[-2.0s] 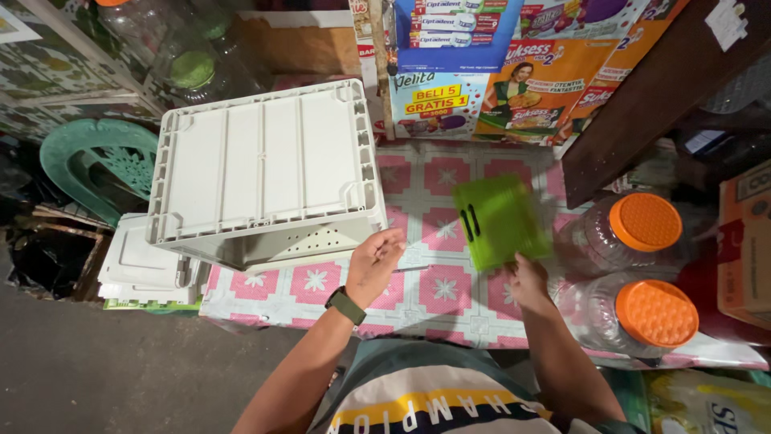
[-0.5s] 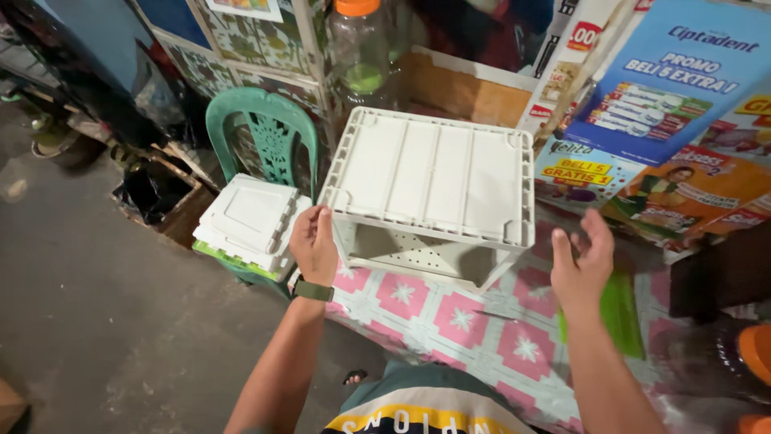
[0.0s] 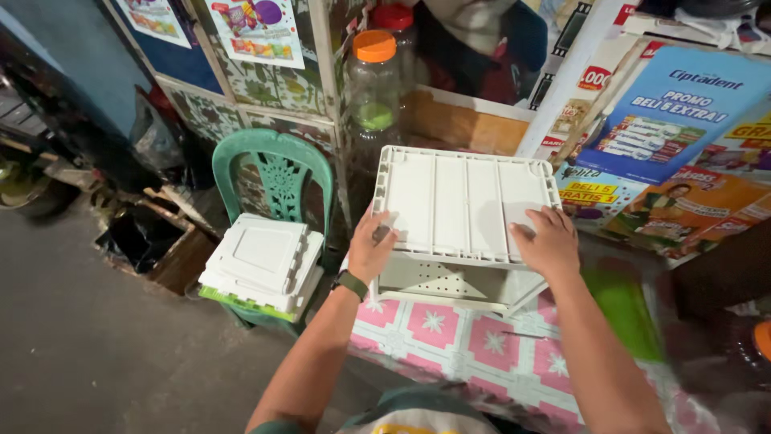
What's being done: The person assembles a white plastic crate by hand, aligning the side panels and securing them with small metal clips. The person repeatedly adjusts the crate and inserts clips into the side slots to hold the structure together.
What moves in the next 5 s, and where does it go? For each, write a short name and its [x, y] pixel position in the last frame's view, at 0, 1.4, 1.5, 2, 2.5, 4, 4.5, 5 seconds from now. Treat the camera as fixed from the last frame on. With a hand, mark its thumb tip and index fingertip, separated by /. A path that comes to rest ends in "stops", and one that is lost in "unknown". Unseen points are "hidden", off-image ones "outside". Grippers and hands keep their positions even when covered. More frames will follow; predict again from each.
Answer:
white plastic crate: [464, 223] [485, 224] [487, 221] [487, 225] [488, 220] [489, 222] [483, 224] [477, 227]
left hand: [394, 234]/[387, 217] [446, 281]/[404, 233] [446, 287]/[406, 236] [438, 282]/[405, 241] [434, 283]/[406, 240] [440, 282]/[406, 237] [393, 247]/[365, 206] [403, 200]/[401, 191]
right hand: [513, 229]/[529, 213] [463, 263]/[479, 230] [430, 294]/[440, 243] [443, 277]/[422, 246] [446, 278]/[426, 248] [445, 276]/[426, 247] [448, 286]/[423, 256] [435, 311]/[418, 268]

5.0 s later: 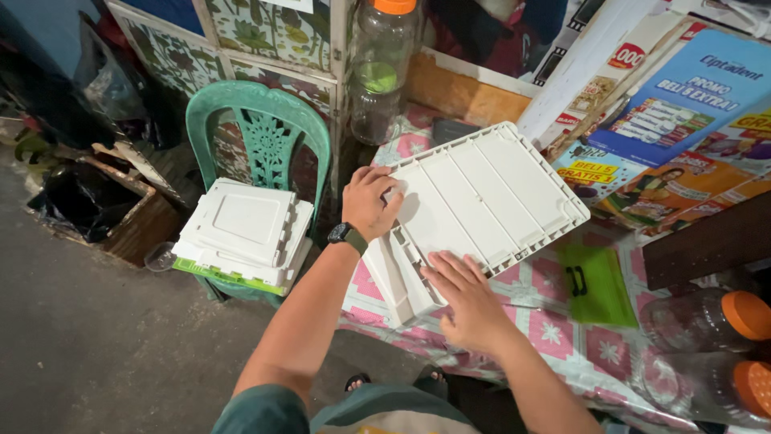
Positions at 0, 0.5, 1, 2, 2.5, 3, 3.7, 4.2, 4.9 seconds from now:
white plastic crate: [472, 217] [472, 214] [459, 198] [485, 195] [483, 193] [487, 190] stops
thin metal tool: [522, 315] [522, 315] [522, 315] [522, 315] [522, 315] [522, 315] [522, 315] [519, 324] [495, 316]
left hand: [399, 196]/[396, 186] [395, 201]/[395, 193] [397, 214]/[395, 205] [458, 249]/[452, 232] [480, 251]/[475, 228] [484, 248]/[477, 214] [480, 247]/[474, 214] [472, 219]/[475, 211] [474, 212]/[475, 208]
right hand: [444, 313]/[424, 270] [427, 301]/[435, 270] [462, 287]/[463, 261] [529, 270]/[538, 247] [524, 268]/[534, 246] [525, 268]/[534, 248] [528, 304]/[539, 289] [512, 328]/[510, 320] [480, 312]/[488, 296]

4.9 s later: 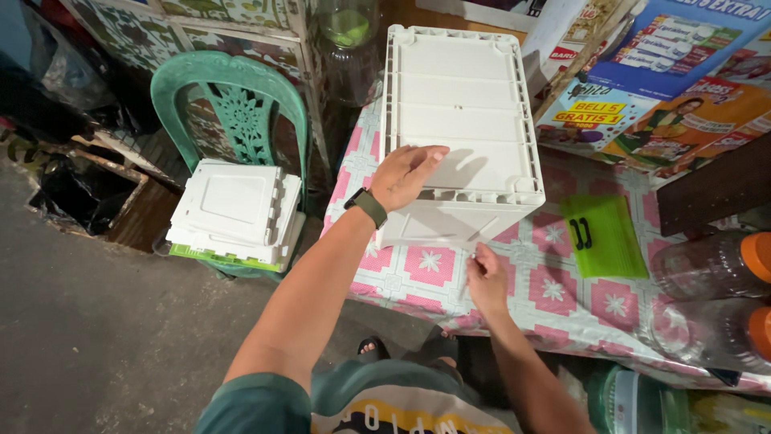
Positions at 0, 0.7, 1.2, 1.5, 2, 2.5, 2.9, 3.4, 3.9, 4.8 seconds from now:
white plastic crate: [458, 130] [458, 130] [458, 130] [462, 135] [461, 135] [477, 145] stops
thin metal tool: [478, 265] [464, 275] [459, 266] [433, 256] [426, 251] [463, 255] [460, 272] [461, 253] [451, 252] [452, 245]
left hand: [439, 155]/[445, 152] [437, 152]/[442, 153] [432, 151]/[440, 151] [404, 192]/[401, 181] [399, 206]/[396, 191] [441, 238]/[437, 227] [440, 239]/[430, 227] stops
right hand: [469, 263]/[477, 246] [466, 260]/[462, 245] [443, 258]/[432, 261] [423, 262]/[423, 274] [427, 254]/[419, 244] [455, 255]/[454, 248] [458, 256]/[457, 252] [470, 271]/[475, 268] [443, 257]/[441, 254] [448, 248]/[440, 248]

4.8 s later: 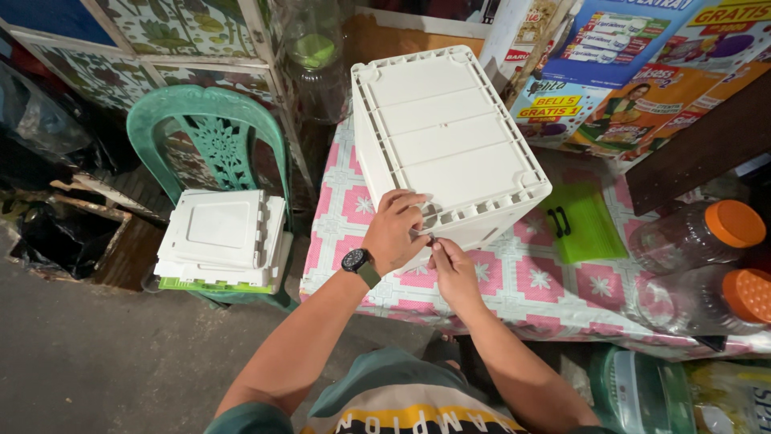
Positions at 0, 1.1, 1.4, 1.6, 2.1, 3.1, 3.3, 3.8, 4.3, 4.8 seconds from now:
white plastic crate: [446, 147] [445, 146] [445, 146] [444, 146] [445, 145] [441, 153] [442, 152] [444, 164] [428, 166] [419, 168]
thin metal tool: [432, 241] [434, 240] [433, 240] [434, 240] [433, 238] [443, 212] [448, 210] [415, 205] [370, 181] [357, 198]
left hand: [423, 238]/[412, 231] [424, 239]/[410, 233] [423, 239]/[409, 232] [423, 237]/[410, 232] [423, 238]/[410, 231] [421, 237]/[413, 224] [415, 237]/[404, 225] [384, 228]/[384, 200] [356, 223]/[342, 210] [332, 230]/[327, 222]
right hand: [434, 246]/[427, 248] [437, 246]/[430, 243] [436, 246]/[430, 243] [435, 244]/[429, 246] [435, 243]/[429, 240] [449, 223]/[454, 218] [454, 221]/[455, 213] [420, 214]/[425, 216] [375, 191]/[375, 198] [360, 204]/[362, 194]

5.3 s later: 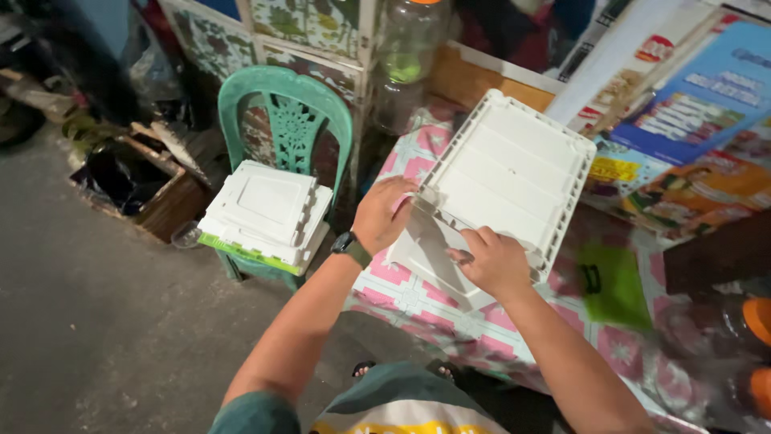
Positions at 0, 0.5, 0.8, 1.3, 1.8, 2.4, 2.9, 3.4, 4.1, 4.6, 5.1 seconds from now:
white plastic crate: [500, 193] [524, 188] [527, 205] [526, 209] [530, 201] stops
thin metal tool: [460, 260] [515, 279] [534, 285] [509, 302] [484, 276] [487, 272] [490, 273] [488, 273] [492, 274] hidden hidden
left hand: [409, 202]/[413, 189] [468, 242]/[472, 229] [486, 271]/[490, 255] [517, 253]/[512, 230] [525, 252]/[506, 243] [523, 255]/[499, 247] [524, 255]/[498, 247] [521, 254]/[496, 247] [529, 262]/[507, 248] stops
right hand: [452, 253]/[464, 236] [497, 269]/[511, 253] [527, 271]/[538, 264] [513, 309]/[498, 307] [486, 284]/[474, 283] [489, 279]/[477, 278] [492, 280]/[480, 275] [492, 281]/[480, 274] [498, 279]/[486, 277] [497, 273]/[485, 279] [490, 272]/[479, 277]

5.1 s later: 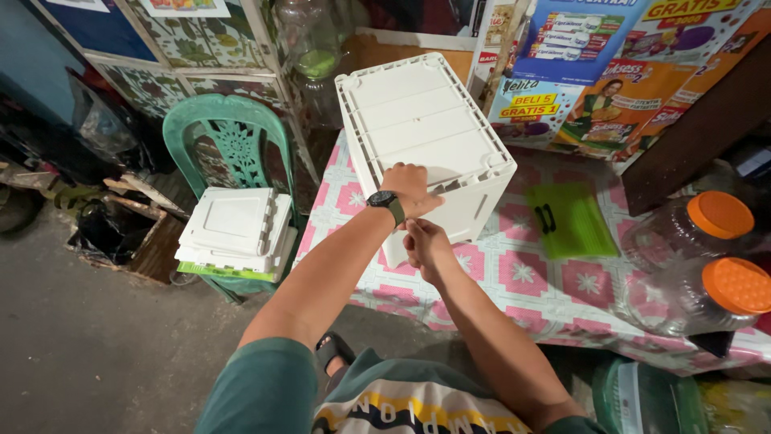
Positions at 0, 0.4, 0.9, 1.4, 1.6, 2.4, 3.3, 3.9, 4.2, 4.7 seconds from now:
thin metal tool: hidden hidden hidden [405, 219] [405, 220] [487, 208] [486, 232] [465, 248] [448, 250] [449, 248]
left hand: [439, 202]/[417, 190] [440, 202]/[418, 188] [422, 195]/[411, 190] [398, 211]/[390, 195] [394, 215]/[383, 204] [455, 245]/[456, 223] [479, 226]/[486, 198] [466, 226]/[471, 214] [469, 220]/[463, 217] [470, 219]/[461, 216]
right hand: [411, 221]/[402, 229] [409, 222]/[401, 229] [405, 219]/[398, 225] [410, 225]/[402, 232] [410, 225]/[401, 232] [485, 193]/[492, 203] [488, 237]/[477, 236] [463, 252]/[458, 246] [453, 259]/[445, 253] [453, 254]/[449, 250]

